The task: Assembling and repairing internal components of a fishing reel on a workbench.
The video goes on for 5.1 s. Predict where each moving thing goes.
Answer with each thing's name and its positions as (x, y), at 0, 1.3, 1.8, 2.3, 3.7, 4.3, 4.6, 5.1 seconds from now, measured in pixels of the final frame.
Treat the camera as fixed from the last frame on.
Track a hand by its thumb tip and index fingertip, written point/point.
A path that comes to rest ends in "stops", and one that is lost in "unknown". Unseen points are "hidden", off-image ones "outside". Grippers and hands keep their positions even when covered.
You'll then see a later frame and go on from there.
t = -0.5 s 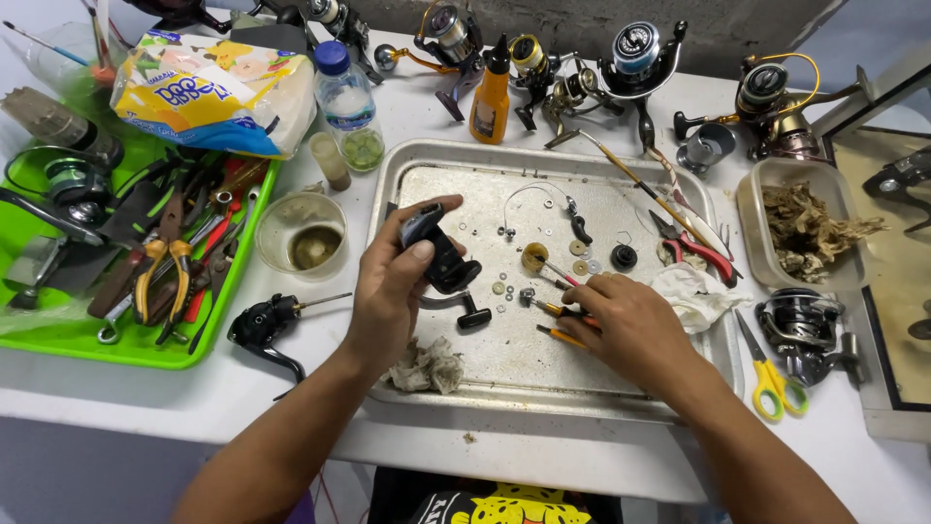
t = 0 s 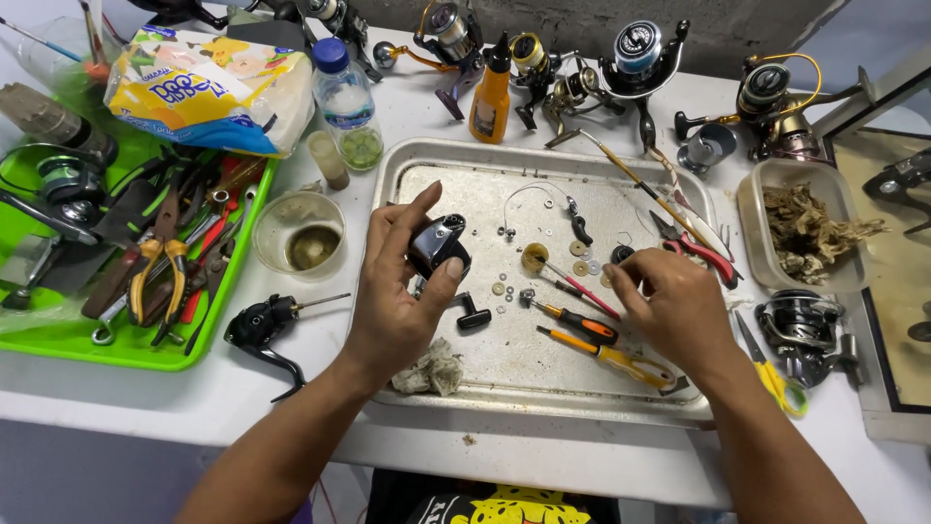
black reel rotor: (438, 247) (498, 347) (513, 378) (504, 378) (509, 378) (459, 320) (450, 307) (447, 306)
small black bail arm: (577, 223) (574, 299) (547, 314) (544, 324) (548, 335) (483, 260) (469, 248) (470, 253)
left hand: (454, 266)/(433, 190) (497, 295)/(534, 321) (554, 328)/(553, 375) (541, 334)/(551, 375) (530, 330)/(542, 335) (461, 260)/(476, 274) (445, 246)/(459, 262) (447, 248)/(453, 273)
right hand: (609, 270)/(616, 277) (590, 299)/(570, 301) (557, 324)/(535, 310) (545, 341)/(534, 308) (535, 354)/(546, 318) (618, 234)/(626, 237) (544, 157)/(555, 124) (493, 129)/(509, 111)

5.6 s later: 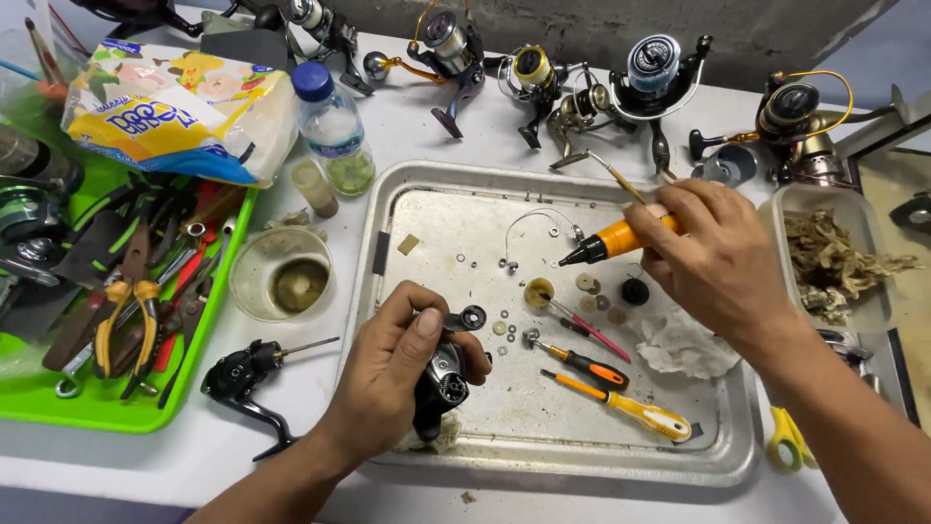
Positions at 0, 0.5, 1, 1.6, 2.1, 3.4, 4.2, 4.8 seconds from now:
black reel rotor: (441, 386) (437, 381) (436, 381) (436, 381) (437, 374) (473, 380) stops
small black bail arm: (465, 319) (461, 315) (460, 316) (460, 315) (459, 309) (502, 325) (495, 331) (495, 331)
orange oil bottle with black nozzle: (623, 237) (616, 250) (615, 253) (631, 230) (544, 105) (497, 127) stops
small red-handled brush: (588, 327) (588, 327) (588, 327) (588, 327) (588, 327) (584, 329) (589, 280) (570, 282)
left hand: (437, 316)/(442, 337) (435, 311)/(437, 334) (433, 311)/(437, 335) (432, 310)/(436, 334) (431, 307)/(436, 330) (477, 316)/(491, 338) (464, 321)/(481, 343) (477, 324)/(474, 343)
right hand: (654, 236)/(633, 208) (637, 236)/(624, 219) (639, 233)/(623, 224) (640, 247)/(629, 200) (529, 129)/(541, 91) (586, 341)/(589, 327) (581, 283)/(574, 272) (555, 289)/(552, 283)

